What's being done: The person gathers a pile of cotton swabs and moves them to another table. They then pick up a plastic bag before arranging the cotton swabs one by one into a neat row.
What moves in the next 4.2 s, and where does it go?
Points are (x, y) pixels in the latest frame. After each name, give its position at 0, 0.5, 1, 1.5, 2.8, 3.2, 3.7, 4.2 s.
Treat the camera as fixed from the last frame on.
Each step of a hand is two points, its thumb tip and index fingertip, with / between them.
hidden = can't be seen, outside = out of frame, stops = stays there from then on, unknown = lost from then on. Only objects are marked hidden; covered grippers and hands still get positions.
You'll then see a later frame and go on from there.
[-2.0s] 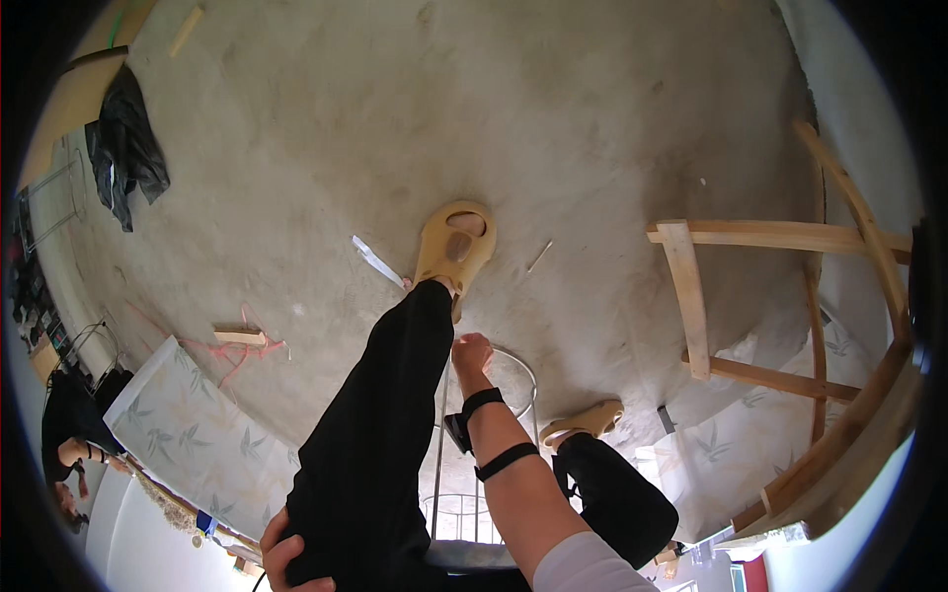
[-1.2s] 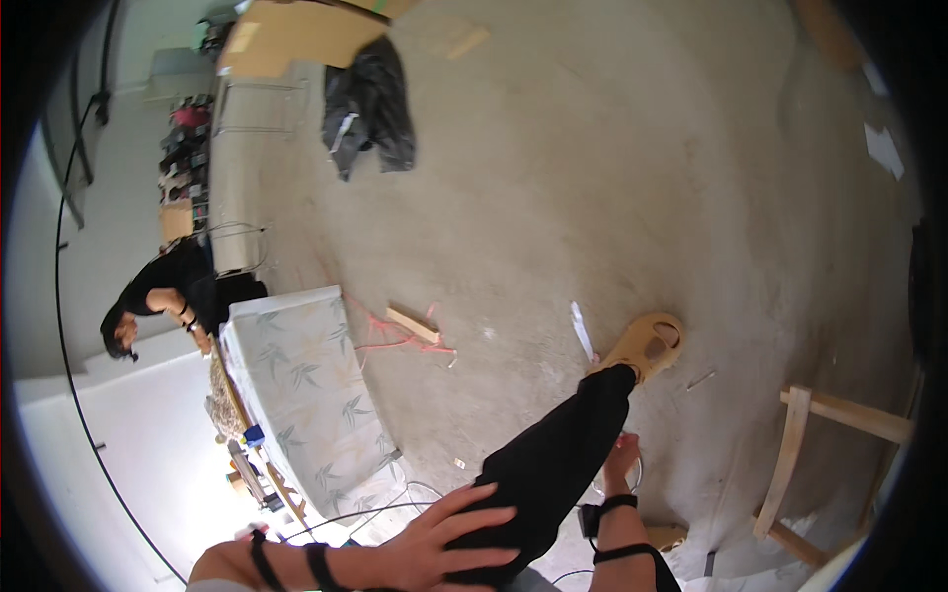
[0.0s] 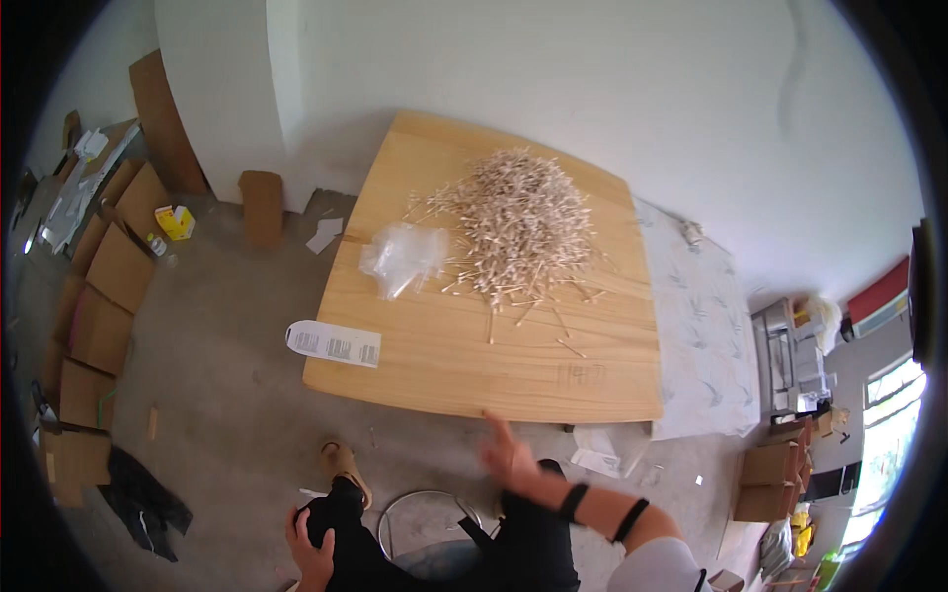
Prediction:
metal-frame stool: (432, 542) (440, 531) (451, 481) (477, 482) (459, 480) (465, 474) (466, 469) (467, 463)
left hand: (341, 526)/(316, 506) (356, 484)/(335, 462) (358, 422)/(343, 402) (375, 486)/(358, 459) (398, 575)/(382, 555) (383, 531)/(371, 515) (373, 550)/(366, 537) (385, 552)/(383, 537)
right hand: (498, 444)/(496, 425) (458, 568)/(458, 560) (457, 493)/(462, 495) (487, 490)/(484, 479) (500, 504)/(492, 503) (489, 504)/(488, 504) (492, 481)/(488, 477) (478, 478)/(474, 475)

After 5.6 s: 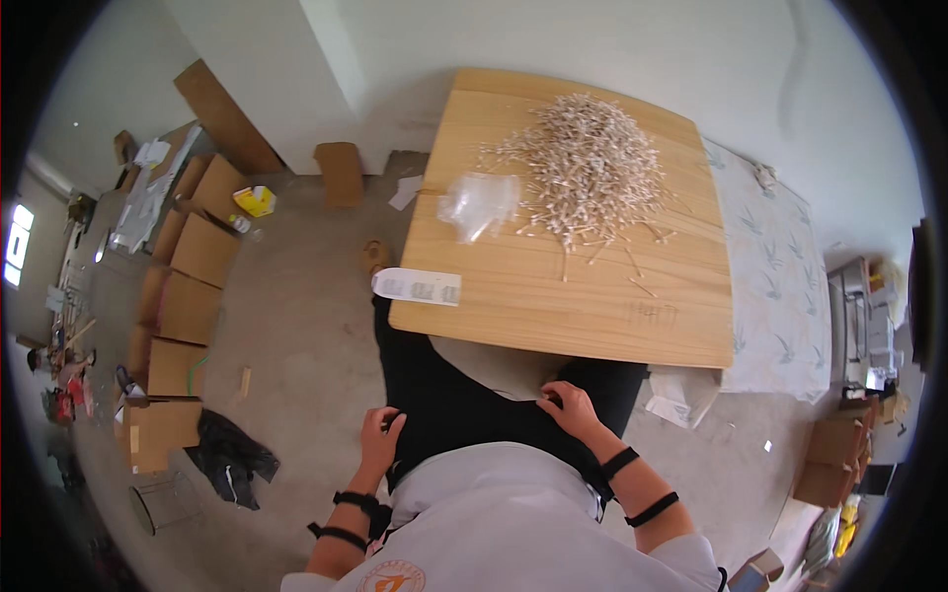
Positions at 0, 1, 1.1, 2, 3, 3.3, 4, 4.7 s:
single clear plastic bag: hidden hidden hidden hidden hidden hidden (498, 222) (504, 291)
left hand: (400, 417)/(391, 405) (404, 525)/(397, 528) (405, 516)/(397, 519) (377, 409)/(375, 404) (442, 365)/(445, 312) (440, 358)/(448, 307) (447, 369)/(451, 318) (489, 296)/(490, 296)
right hand: (537, 402)/(542, 389) (599, 482)/(602, 483) (600, 505)/(602, 509) (588, 431)/(591, 432) (482, 436)/(477, 430) (495, 412)/(495, 408) (502, 241)/(513, 249) (528, 307)/(531, 299)

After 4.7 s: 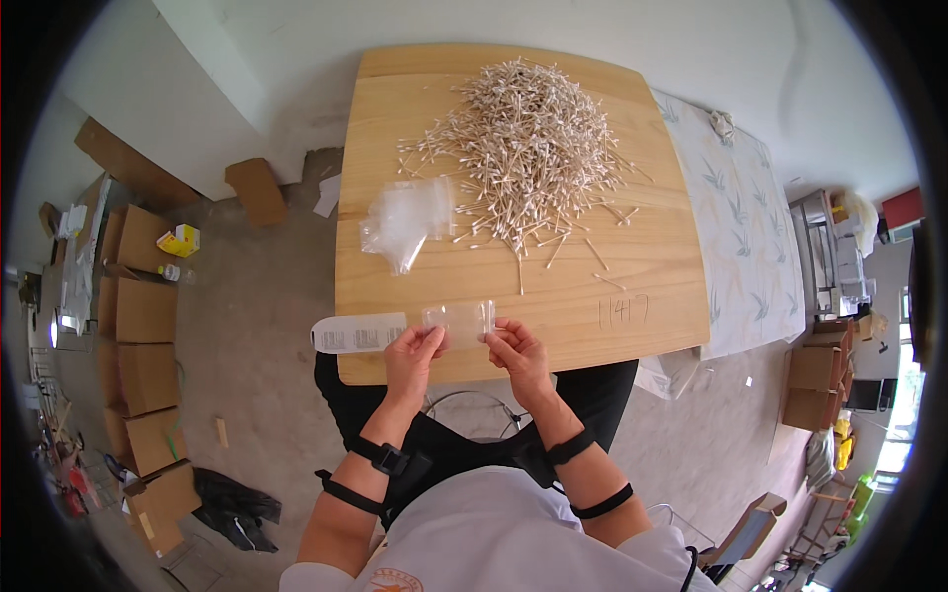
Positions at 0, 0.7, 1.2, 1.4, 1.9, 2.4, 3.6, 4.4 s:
stack of clear plastic bags: (407, 221) (407, 221) (407, 221) (407, 221) (407, 221) (416, 221) (411, 227) (458, 253)
single clear plastic bag: (459, 321) (454, 346) (440, 332) (439, 285) (424, 218) hidden hidden hidden
left hand: (444, 332)/(444, 329) (420, 354)/(428, 355) (416, 332)/(415, 336) (418, 289)/(415, 295) (391, 224)/(387, 229) (409, 230)/(377, 202) (371, 227)/(360, 235) (404, 285)/(389, 254)
right hand: (490, 335)/(491, 322) (493, 352)/(490, 355) (470, 330)/(470, 337) (469, 291)/(468, 299) (468, 221)/(472, 223) (442, 228)/(456, 225) (434, 235)/(444, 236) (469, 269)/(470, 258)

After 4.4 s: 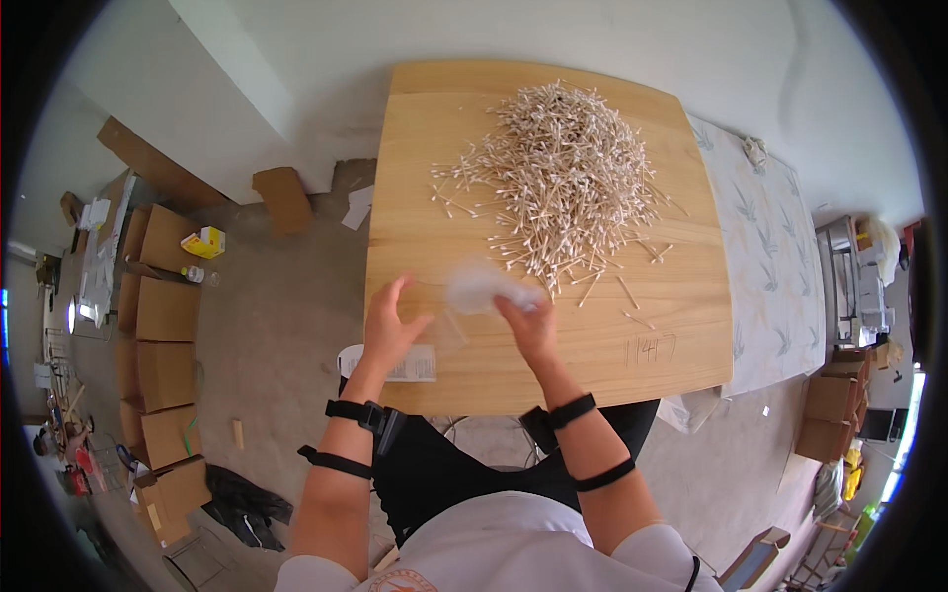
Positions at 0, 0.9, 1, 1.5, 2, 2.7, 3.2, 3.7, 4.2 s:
stack of clear plastic bags: (486, 290) (498, 372) (509, 374) (534, 373) (706, 286) stops
small bunch of cotton swabs: hidden hidden hidden hidden hidden hidden (550, 333) (542, 358) (540, 367)
left hand: (430, 318)/(416, 286) (469, 360)/(481, 361) (472, 360)/(493, 364) (512, 394)/(511, 372) (485, 395)/(487, 389) (497, 396)/(496, 389) (497, 398)/(497, 391) (511, 368)/(510, 346) (515, 371)/(518, 361)
right hand: (496, 304)/(498, 293) (518, 382)/(511, 359) (521, 380)/(518, 365) (538, 382)/(534, 371) (707, 292)/(710, 292) (582, 326)/(587, 326) (555, 339)/(559, 335) (567, 373)/(576, 361) (597, 301)/(630, 294)

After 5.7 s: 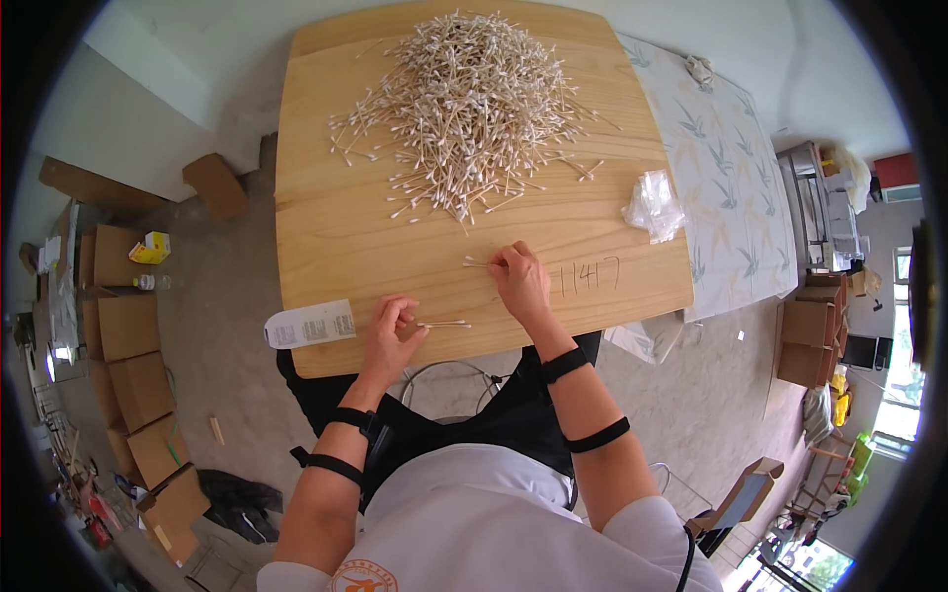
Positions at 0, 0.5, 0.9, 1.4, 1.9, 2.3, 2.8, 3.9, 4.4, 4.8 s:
pair of cotton swabs: (483, 262) (485, 257) (462, 275) stops
left hand: (424, 331)/(416, 307) (423, 329)/(414, 307) (433, 372)/(415, 317) (417, 364)/(409, 320) (354, 361)/(364, 354) (346, 344)/(355, 333) (353, 331)/(356, 321) (361, 350)/(363, 341) (368, 363)/(368, 369) (426, 334)/(422, 324)
right hand: (495, 265)/(498, 262) (499, 265)/(503, 251) (484, 319)/(502, 278) (479, 314)/(493, 277) (553, 321)/(548, 327) (545, 320)/(544, 317) (534, 307)/(535, 304) (538, 319)/(534, 315) (529, 329)/(529, 338) (461, 321)/(467, 310)

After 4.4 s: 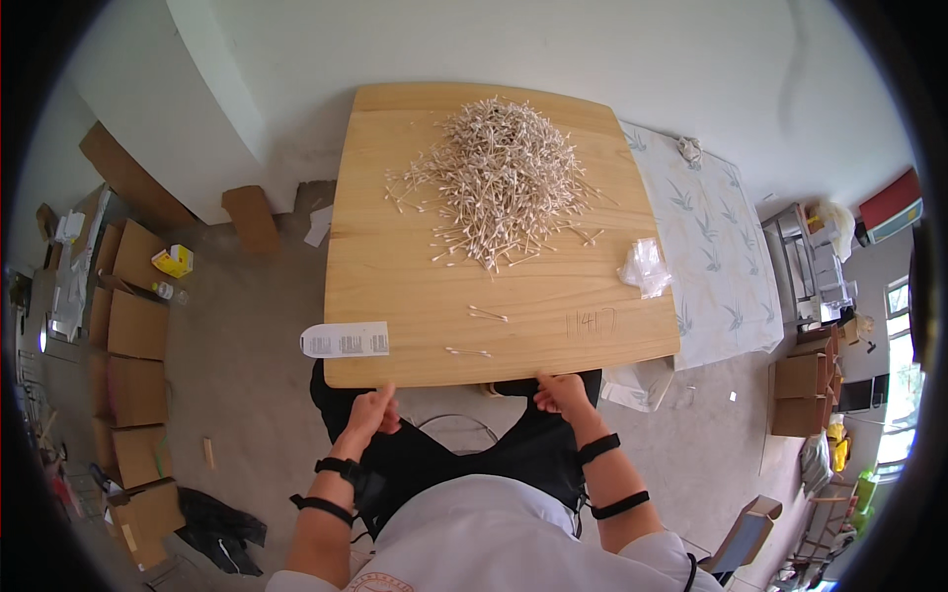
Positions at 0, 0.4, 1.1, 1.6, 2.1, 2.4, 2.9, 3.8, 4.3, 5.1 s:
wooden cotton swab: hidden hidden hidden (490, 282) (511, 304) (546, 315) (565, 313) stops
left hand: (395, 391)/(392, 398) (456, 364)/(455, 353) (462, 360)/(459, 352) (459, 364)/(457, 350) (459, 365)/(457, 351) (457, 366)/(454, 353) (457, 368)/(453, 353) (460, 366)/(456, 348) stops
right hand: (541, 373)/(540, 383) (485, 360)/(491, 351) (484, 352)/(485, 350) (502, 299)/(508, 301) (515, 319)/(522, 310) (547, 326)/(551, 324) (564, 322)/(566, 319) (501, 308)/(504, 306) (519, 296)/(523, 296) (518, 290)/(522, 288)

